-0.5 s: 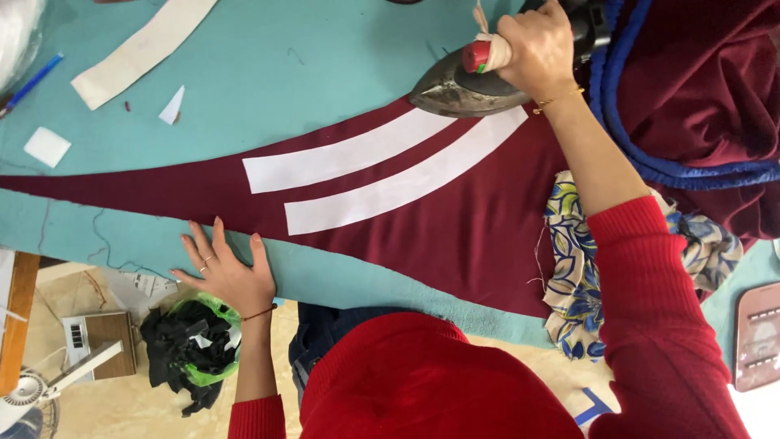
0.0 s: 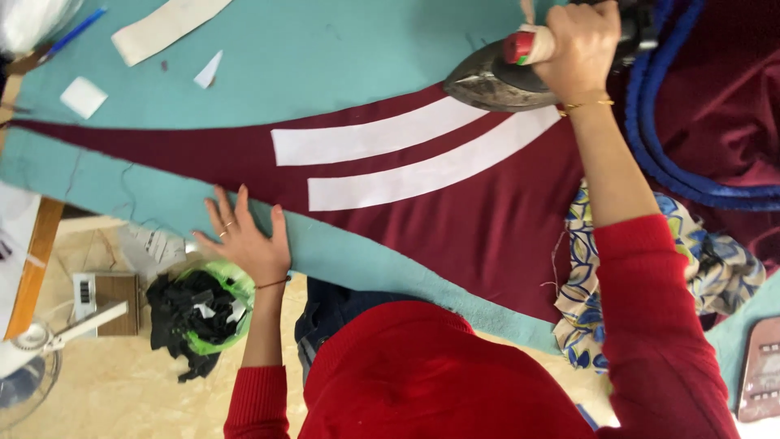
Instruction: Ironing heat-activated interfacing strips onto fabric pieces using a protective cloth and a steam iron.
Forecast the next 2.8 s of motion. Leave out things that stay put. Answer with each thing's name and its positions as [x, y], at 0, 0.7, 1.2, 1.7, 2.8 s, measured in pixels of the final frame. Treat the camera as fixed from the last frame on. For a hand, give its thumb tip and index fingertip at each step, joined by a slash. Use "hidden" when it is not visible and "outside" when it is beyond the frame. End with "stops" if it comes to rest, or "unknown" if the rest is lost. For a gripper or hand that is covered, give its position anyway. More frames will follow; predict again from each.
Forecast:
steam iron with blue hose: [536, 66] [370, 149] [292, 148] [298, 180] [307, 167]
left hand: [275, 205]/[244, 187] [273, 205]/[241, 190] [269, 206]/[241, 194] [271, 207]/[243, 194] [276, 214]/[265, 202]
right hand: [528, 23]/[555, 40] [370, 131]/[364, 131] [292, 119]/[271, 110] [258, 156]/[296, 115] [250, 149]/[281, 103]

